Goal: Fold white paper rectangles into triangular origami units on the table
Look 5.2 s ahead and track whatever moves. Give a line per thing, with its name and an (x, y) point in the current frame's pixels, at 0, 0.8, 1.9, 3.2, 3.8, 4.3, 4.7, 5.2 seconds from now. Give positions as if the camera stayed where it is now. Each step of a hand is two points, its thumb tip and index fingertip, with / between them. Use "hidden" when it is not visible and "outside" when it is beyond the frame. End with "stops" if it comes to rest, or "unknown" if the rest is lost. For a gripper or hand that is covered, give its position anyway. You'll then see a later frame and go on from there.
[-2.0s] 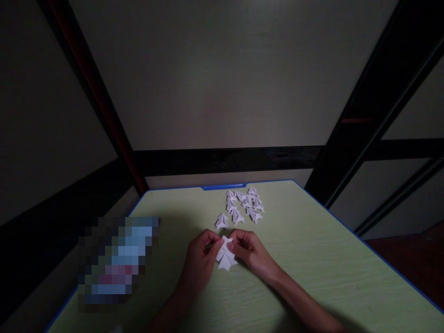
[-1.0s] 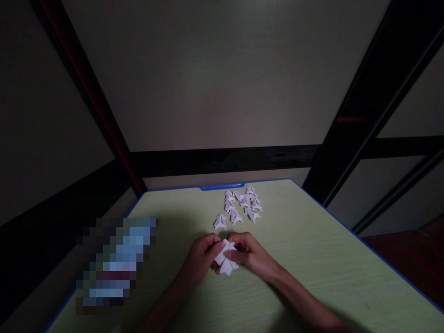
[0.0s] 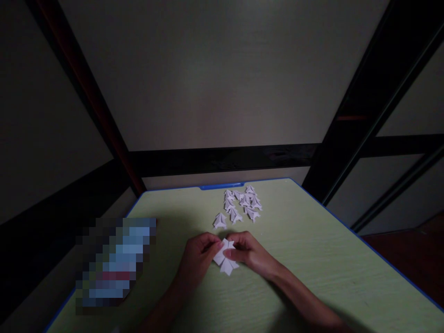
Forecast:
white folded paper origami piece: (226, 256) (227, 258) (228, 250) (229, 240) stops
left hand: (223, 244)/(222, 249) (227, 245)/(222, 256) (225, 245)/(221, 251) (220, 242)/(224, 237) (223, 240)/(221, 240) (223, 243)/(223, 243) stops
right hand: (222, 253)/(228, 257) (223, 256)/(223, 260) (222, 249)/(227, 251) (226, 241)/(227, 241) (223, 242)/(225, 245) (225, 243)/(225, 245) (226, 243)/(226, 245) (227, 239)/(227, 245)

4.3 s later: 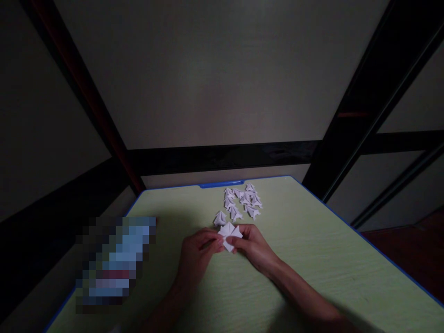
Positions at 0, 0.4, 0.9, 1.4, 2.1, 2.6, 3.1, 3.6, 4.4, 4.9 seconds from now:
white folded paper origami piece: (230, 237) (230, 237) (231, 236) (231, 236) (230, 237) (230, 238) (226, 241) (227, 236) (222, 232) (224, 225)
left hand: (224, 241)/(224, 242) (223, 242)/(225, 244) (224, 241)/(226, 242) (226, 245)/(228, 245) (227, 240)/(226, 248) (228, 242)/(225, 255) (226, 242)/(223, 256) (227, 238)/(221, 253) (218, 229)/(212, 246) (210, 224)/(212, 226)
right hand: (226, 241)/(226, 243) (226, 241)/(226, 243) (228, 237)/(227, 244) (228, 235)/(227, 242) (226, 237)/(227, 246) (226, 241)/(227, 247) (225, 240)/(229, 248) (226, 236)/(229, 241) (228, 231)/(229, 233) (232, 230)/(227, 225)

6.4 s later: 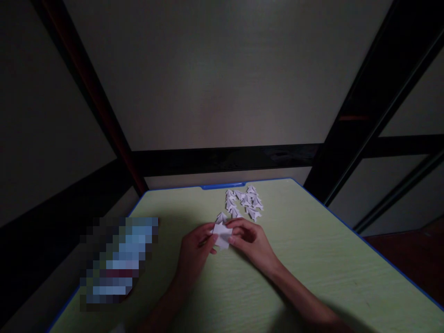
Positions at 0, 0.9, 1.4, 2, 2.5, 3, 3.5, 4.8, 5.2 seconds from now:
white folded paper origami piece: (222, 235) (224, 235) (220, 232) (222, 234) (224, 232) (224, 233) (224, 233) (226, 237) (229, 241)
left hand: (219, 235)/(218, 227) (222, 236)/(220, 232) (221, 234)/(221, 239) (226, 237)/(225, 245) (227, 238)/(228, 248) (227, 240)/(228, 251) (223, 239)/(223, 250) (226, 244)/(223, 256) (225, 241)/(223, 260)
right hand: (227, 240)/(228, 231) (228, 232)/(235, 236) (224, 247)/(226, 242) (224, 238)/(224, 242) (228, 237)/(227, 240) (229, 240)/(228, 241) (227, 238)/(229, 241) (221, 246)/(222, 251) (220, 247)/(221, 259)

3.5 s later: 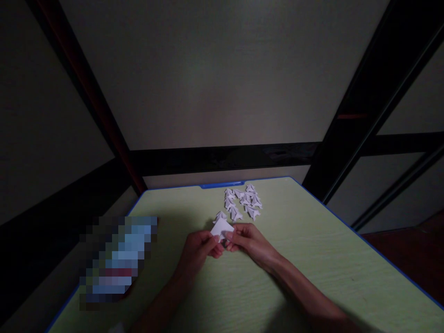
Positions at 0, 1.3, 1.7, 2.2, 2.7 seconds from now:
white folded paper origami piece: (223, 231) (225, 235) (228, 240) stops
left hand: (222, 237)/(222, 248) (225, 242)/(222, 254) (224, 240)/(222, 258) (224, 238)/(224, 251) (222, 240)/(227, 237)
right hand: (226, 236)/(228, 239) (220, 245)/(222, 249) (219, 245)/(221, 257) (226, 235)/(229, 235) (229, 235)/(233, 235)

